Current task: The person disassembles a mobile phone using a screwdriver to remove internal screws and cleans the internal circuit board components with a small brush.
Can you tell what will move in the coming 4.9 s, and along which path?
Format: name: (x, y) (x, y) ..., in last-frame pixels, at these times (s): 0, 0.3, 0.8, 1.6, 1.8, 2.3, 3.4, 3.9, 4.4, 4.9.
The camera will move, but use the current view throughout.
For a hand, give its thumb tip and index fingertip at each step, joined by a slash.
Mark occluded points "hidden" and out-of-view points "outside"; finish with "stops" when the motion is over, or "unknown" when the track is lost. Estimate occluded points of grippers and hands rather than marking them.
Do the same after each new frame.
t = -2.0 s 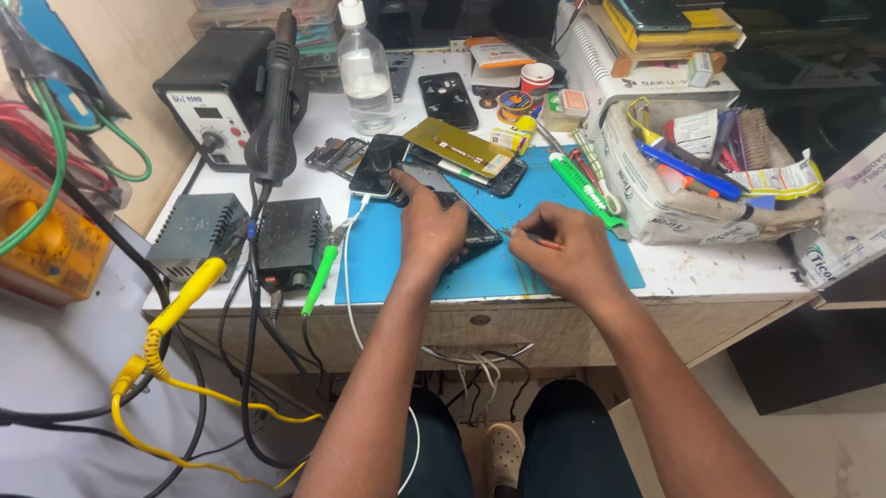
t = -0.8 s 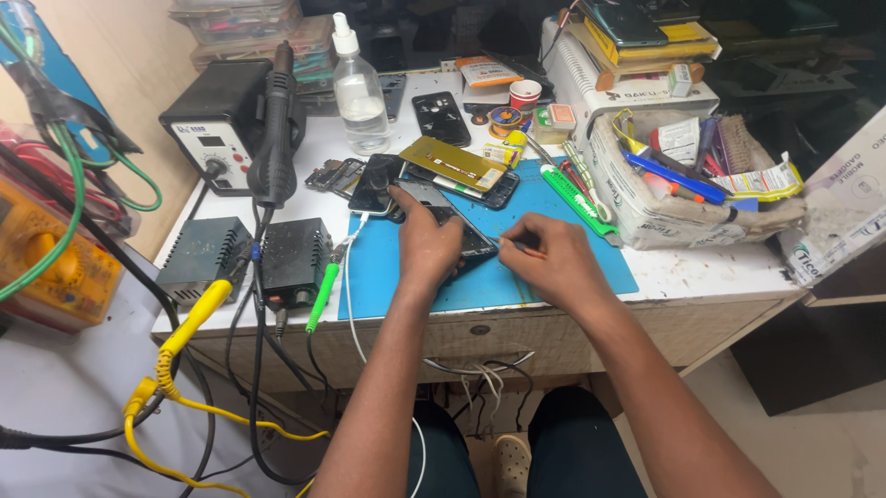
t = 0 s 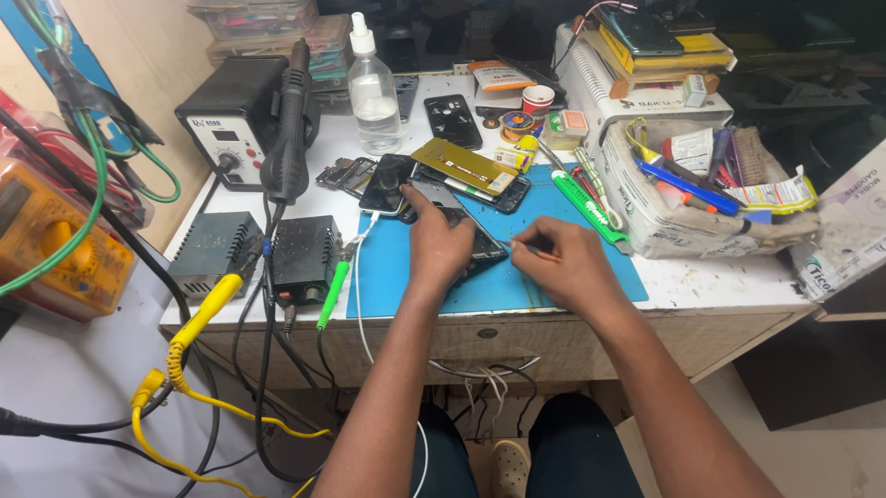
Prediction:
disassembled phone frame: (465, 227) (461, 226) (457, 215) (462, 208) (462, 207) (464, 209) (474, 237) stops
small orange screwdriver: (534, 250) (524, 240) (541, 238) (534, 227) (524, 230) hidden (556, 265) (542, 261) (533, 254) (527, 251)
left hand: (467, 221)/(394, 190) (468, 223)/(394, 190) (468, 221)/(395, 173) (476, 219)/(402, 158) (476, 220)/(407, 155) (476, 222)/(407, 159) (479, 235)/(409, 202) stops
right hand: (509, 247)/(518, 242) (505, 242)/(513, 238) (517, 227)/(511, 212) (506, 231)/(513, 224) (500, 230)/(504, 222) (511, 227)/(514, 211) (531, 259)/(533, 258) (520, 258)/(522, 254) (511, 250)/(516, 244) (505, 248)/(509, 239)

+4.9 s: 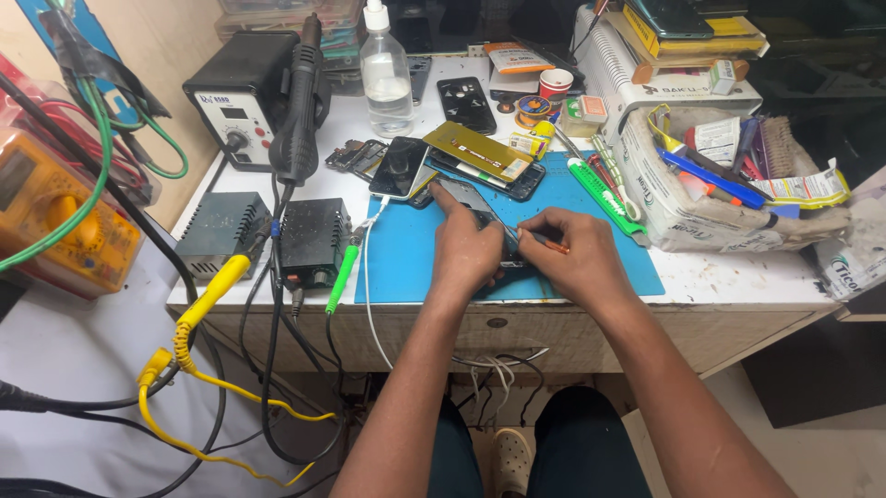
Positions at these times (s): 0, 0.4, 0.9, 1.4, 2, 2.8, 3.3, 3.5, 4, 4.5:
disassembled phone frame: (483, 228) (482, 228) (480, 229) (479, 225) (479, 227) (484, 227) (484, 227) (486, 229) (501, 220) (488, 217)
small orange screwdriver: (543, 242) (549, 255) (551, 263) (534, 244) (534, 241) (555, 249) (551, 241) (544, 234) (566, 229) (585, 234)
left hand: (494, 226)/(420, 189) (493, 227)/(419, 189) (489, 226)/(416, 189) (489, 227)/(417, 188) (490, 227)/(418, 188) (494, 226)/(422, 186) (494, 225)/(422, 186) (494, 226)/(423, 188) (513, 232)/(453, 150) (497, 230)/(432, 162)
right hand: (521, 237)/(525, 229) (530, 254)/(529, 241) (528, 257)/(530, 246) (517, 241)/(521, 231) (518, 239)/(522, 230) (534, 249)/(538, 244) (531, 241)/(535, 235) (523, 234)/(526, 229) (528, 218)/(533, 214) (558, 206)/(563, 221)

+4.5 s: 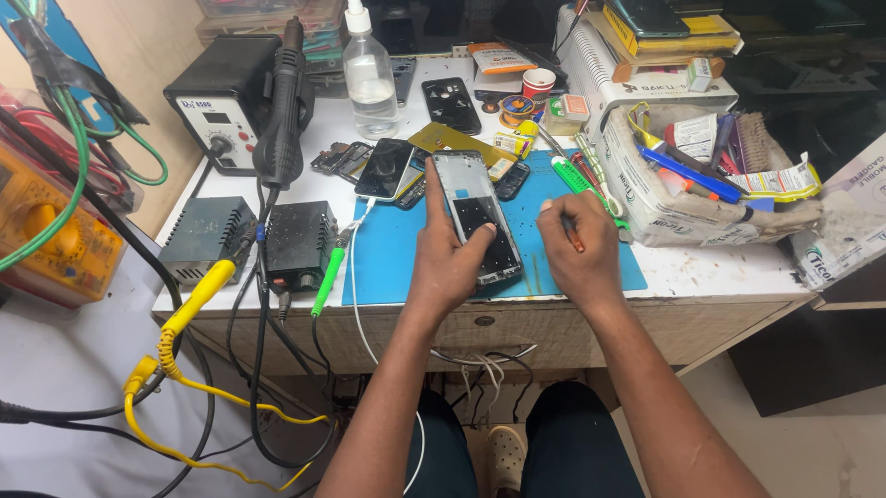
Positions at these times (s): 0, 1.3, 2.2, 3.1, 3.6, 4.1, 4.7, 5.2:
small orange screwdriver: (570, 232) (540, 243) (544, 238) (537, 243) (522, 223) stops
left hand: (484, 230)/(421, 164) (486, 227)/(420, 156) (478, 226)/(408, 189) stops
right hand: (544, 206)/(549, 221) (513, 233)/(513, 225) (524, 234)/(522, 226) (515, 239)/(519, 237) (504, 221)/(510, 222) stops

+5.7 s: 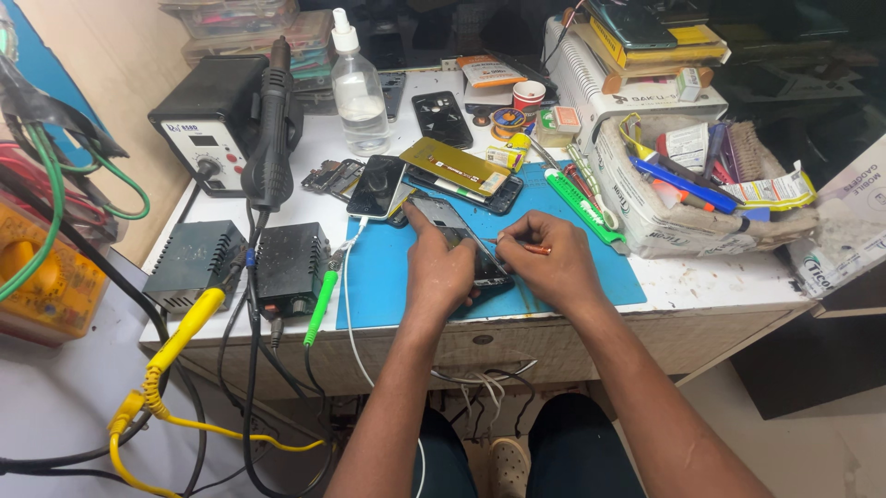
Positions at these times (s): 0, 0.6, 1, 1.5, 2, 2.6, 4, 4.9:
disassembled phone frame: (461, 245) (461, 245) (462, 246) (460, 245) (461, 247) (461, 246) (465, 229) (474, 261)
small orange screwdriver: (521, 246) (519, 248) (520, 248) (516, 247) (520, 247) (511, 244) (537, 248) (535, 260)
left hand: (467, 245)/(396, 209) (467, 246)/(395, 209) (466, 247)/(395, 210) (467, 246)/(394, 210) (468, 245)/(394, 209) (468, 246)/(395, 210) (473, 233)/(407, 184) (459, 235)/(428, 211)
right hand: (502, 242)/(506, 242) (500, 243)/(504, 244) (502, 244)/(506, 245) (499, 244)/(503, 245) (501, 245)/(505, 244) (494, 240)/(500, 239) (499, 239)/(502, 249) (512, 259)/(512, 256)

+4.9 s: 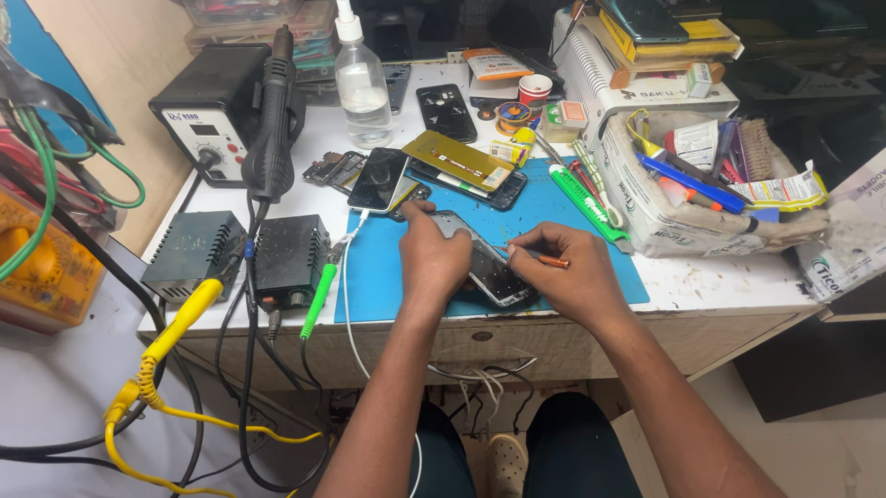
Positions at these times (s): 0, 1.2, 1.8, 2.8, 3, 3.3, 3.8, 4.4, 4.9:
small orange screwdriver: (539, 257) (534, 256) (530, 253) (523, 242) (526, 245) (533, 239) (531, 250) stops
right hand: (515, 256)/(515, 253) (512, 249)/(515, 251) (508, 245)/(512, 247) (507, 241)/(512, 247) (507, 239)/(511, 245) (511, 238)/(516, 246) (507, 251)/(510, 246) stops

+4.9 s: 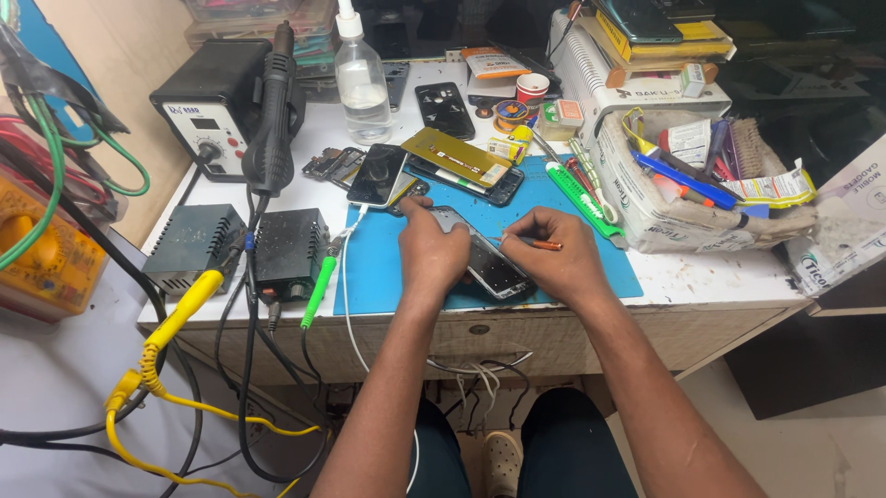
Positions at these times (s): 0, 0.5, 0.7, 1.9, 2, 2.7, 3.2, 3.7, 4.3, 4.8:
small orange screwdriver: (530, 243) (533, 243) (534, 243) (529, 243) (531, 244) (530, 232) (537, 216) (529, 229) (526, 221) (508, 202)
left hand: (460, 225)/(427, 202) (457, 224)/(426, 202) (458, 225)/(426, 202) (456, 227)/(425, 205) (456, 228)/(424, 205) (467, 217)/(435, 180) stops
right hand: (505, 239)/(510, 241) (506, 243)/(510, 243) (507, 241)/(511, 243) (504, 244)/(508, 245) (505, 239)/(505, 240) (497, 232)/(500, 220) (508, 208)/(515, 194) (500, 231)/(499, 221) (498, 229)/(499, 217) (481, 204)/(485, 193)

